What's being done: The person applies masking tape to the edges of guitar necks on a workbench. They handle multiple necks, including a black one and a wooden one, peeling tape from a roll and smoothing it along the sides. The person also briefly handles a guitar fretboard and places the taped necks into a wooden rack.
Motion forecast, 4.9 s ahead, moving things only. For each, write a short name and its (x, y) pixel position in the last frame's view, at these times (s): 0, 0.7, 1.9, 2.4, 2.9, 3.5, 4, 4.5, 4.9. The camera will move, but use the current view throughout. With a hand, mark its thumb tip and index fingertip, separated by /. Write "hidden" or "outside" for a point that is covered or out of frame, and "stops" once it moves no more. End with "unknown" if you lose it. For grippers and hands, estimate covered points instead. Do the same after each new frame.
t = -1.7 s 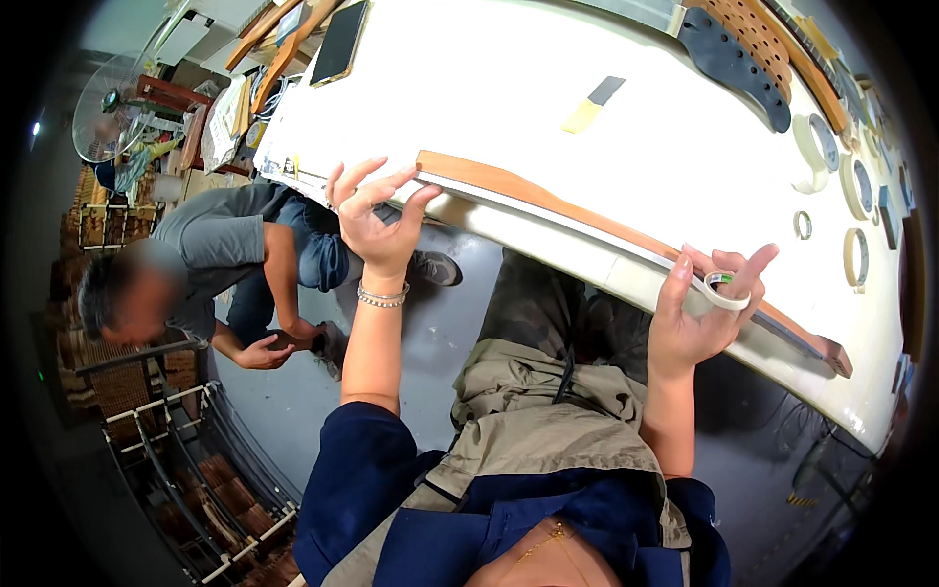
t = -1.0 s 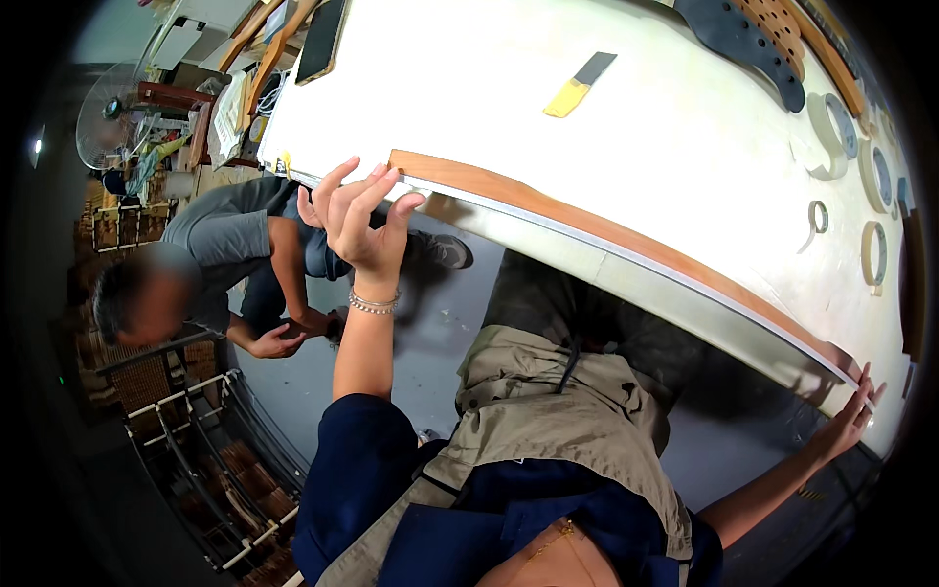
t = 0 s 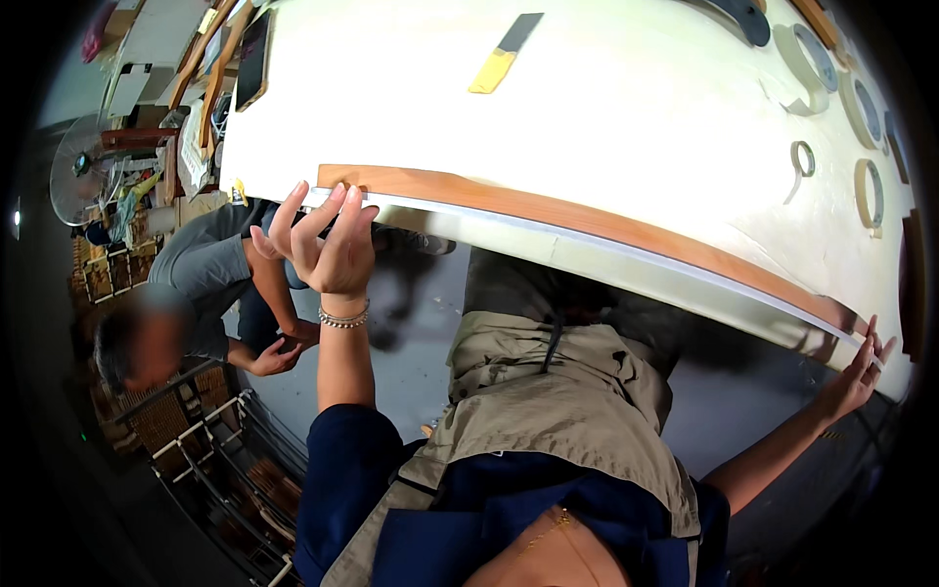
brown wooden guitar neck: (602, 227) (659, 249) (737, 280) (689, 255) (636, 198) (662, 213) (673, 214) (698, 238) (662, 225)
small masking tape roll: (876, 357) (872, 363) (868, 362) (866, 361) (839, 310) (836, 303) (837, 302) (845, 368) (848, 301)
yellow-handled blade: (506, 53) (506, 53) (506, 53) (506, 53) (484, 46) (718, 263) (705, 255) stops
left hand: (369, 202)/(361, 190) (448, 213)/(458, 209) (771, 305)/(792, 308) (796, 320)/(826, 313) (487, 43)/(451, 36) (732, 280)/(732, 185) (732, 271)/(725, 185) (733, 268)/(729, 184) (736, 275)/(734, 188)
right hand: (870, 345)/(880, 328) (866, 341)/(887, 335) (857, 332)/(887, 336) (856, 327)/(886, 333) (810, 265)/(865, 272) (805, 254)/(860, 257) (806, 254)/(860, 255) (811, 366)/(836, 360) (804, 261)/(836, 243)

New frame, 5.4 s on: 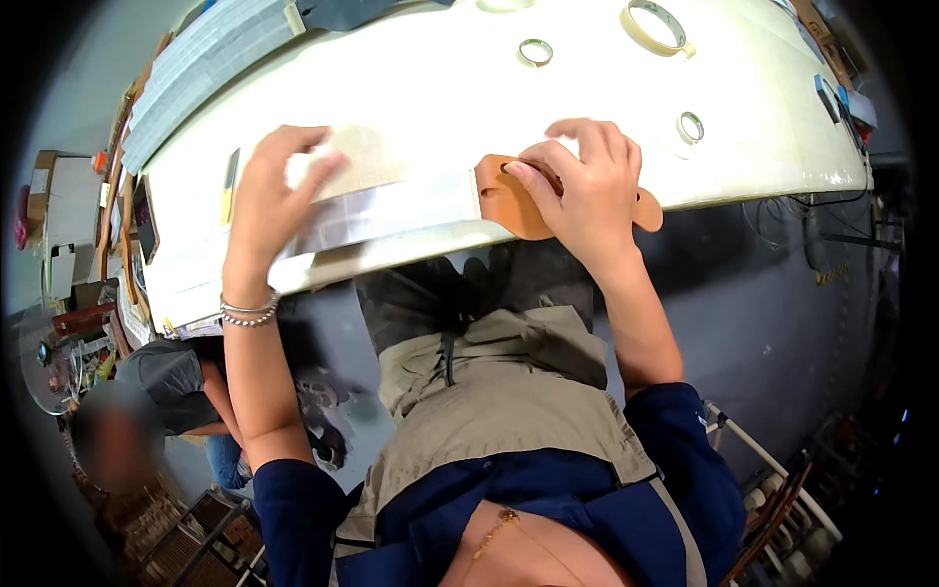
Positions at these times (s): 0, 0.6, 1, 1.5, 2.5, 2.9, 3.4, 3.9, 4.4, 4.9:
brown wooden guitar neck: (389, 210) (316, 234) (342, 223) (321, 225) (346, 194) (308, 228) (204, 116) (212, 122) (219, 111) (238, 95)
black guitar neck: (242, 59) (242, 59) (242, 59) (242, 59) (242, 59) (242, 59) (242, 59) (242, 59) (242, 59) (221, 66)
black smartphone: (145, 217) (145, 217) (145, 217) (145, 217) (145, 217) (145, 217) (145, 217) (147, 216) (113, 226) (113, 226)
left hand: (348, 162)/(320, 134) (480, 221)/(465, 173) (275, 261)/(256, 221) (152, 308)/(142, 295) (263, 250)/(254, 209) (263, 262)/(255, 224) (181, 139)/(166, 106) (184, 226)/(145, 233) (204, 146)/(167, 104) (223, 127)/(211, 86)
right hand: (524, 156)/(542, 155) (537, 156)/(543, 156) (553, 152)/(557, 154) (550, 156)/(552, 154) (498, 220)/(515, 133) (550, 233)/(554, 159) (400, 72)/(374, 13) (339, 54)/(306, 17) (348, 61)/(320, 11) (308, 74)/(303, 4)

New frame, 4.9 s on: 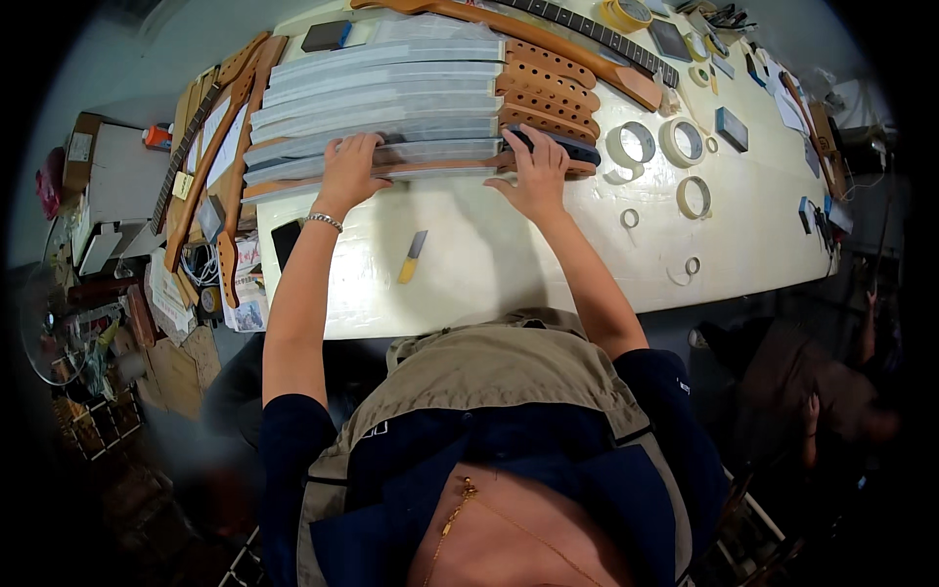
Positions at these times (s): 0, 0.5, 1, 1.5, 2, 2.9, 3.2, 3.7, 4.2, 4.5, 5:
brown wooden guitar neck: (423, 170) (399, 173) (499, 207) (472, 322) (577, 433) outside outside outside outside outside outside
black guitar neck: (425, 150) (393, 159) (499, 201) (490, 358) (582, 494) outside outside outside outside outside outside
left hand: (388, 181)/(381, 140) (386, 192)/(365, 155) (347, 241)/(372, 218) (431, 279)/(503, 274) (550, 507)/(593, 489) (559, 543)/(567, 530) (556, 527)/(562, 520) (590, 510)/(586, 506) (626, 564)/(620, 561) outside outside
right hand: (491, 181)/(508, 133) (409, 187)/(414, 153) (428, 199)/(429, 196) (447, 371)/(497, 376) (493, 503)/(538, 510) outside outside outside outside outside outside

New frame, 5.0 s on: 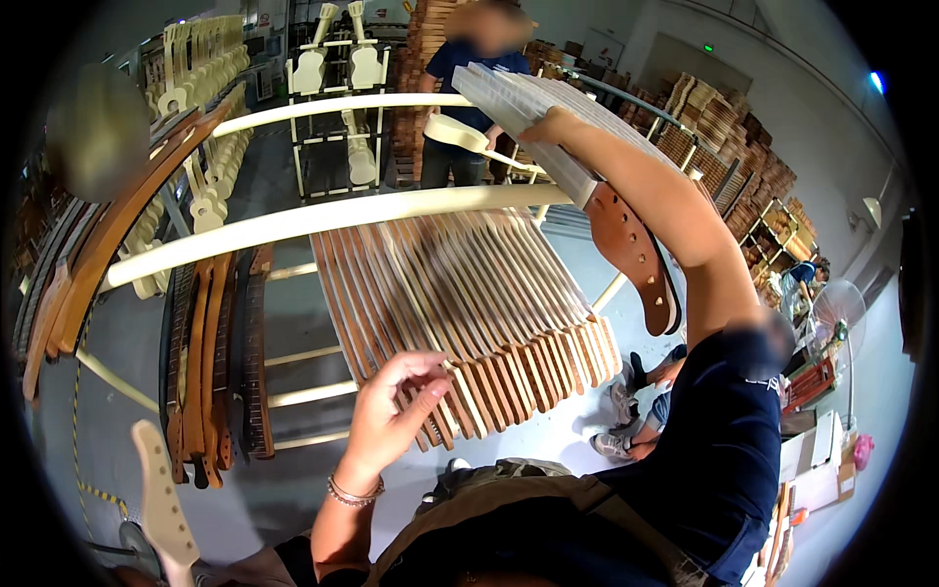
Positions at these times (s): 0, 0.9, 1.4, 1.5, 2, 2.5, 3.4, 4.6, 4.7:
brown wooden guitar neck: (555, 158) (553, 181) stops
black guitar neck: (569, 156) (587, 178) stops
bunch of taped wooden guitar necks: outside outside outside outside outside outside outside (796, 503) (801, 490)
left hand: (443, 386)/(441, 361) (517, 111)/(516, 131) (518, 107)/(496, 123) (522, 108)/(498, 119) (636, 314)/(632, 271) (718, 466)/(742, 434) (783, 474)/(801, 454) (774, 515)/(780, 485) (780, 511)/(785, 478)
right hand: (514, 141)/(539, 130) (681, 148)/(685, 111) (724, 297)/(741, 262) (736, 316)/(747, 291) (704, 510)/(705, 505) outside outside (750, 563)/(755, 558) (754, 550)/(760, 543)

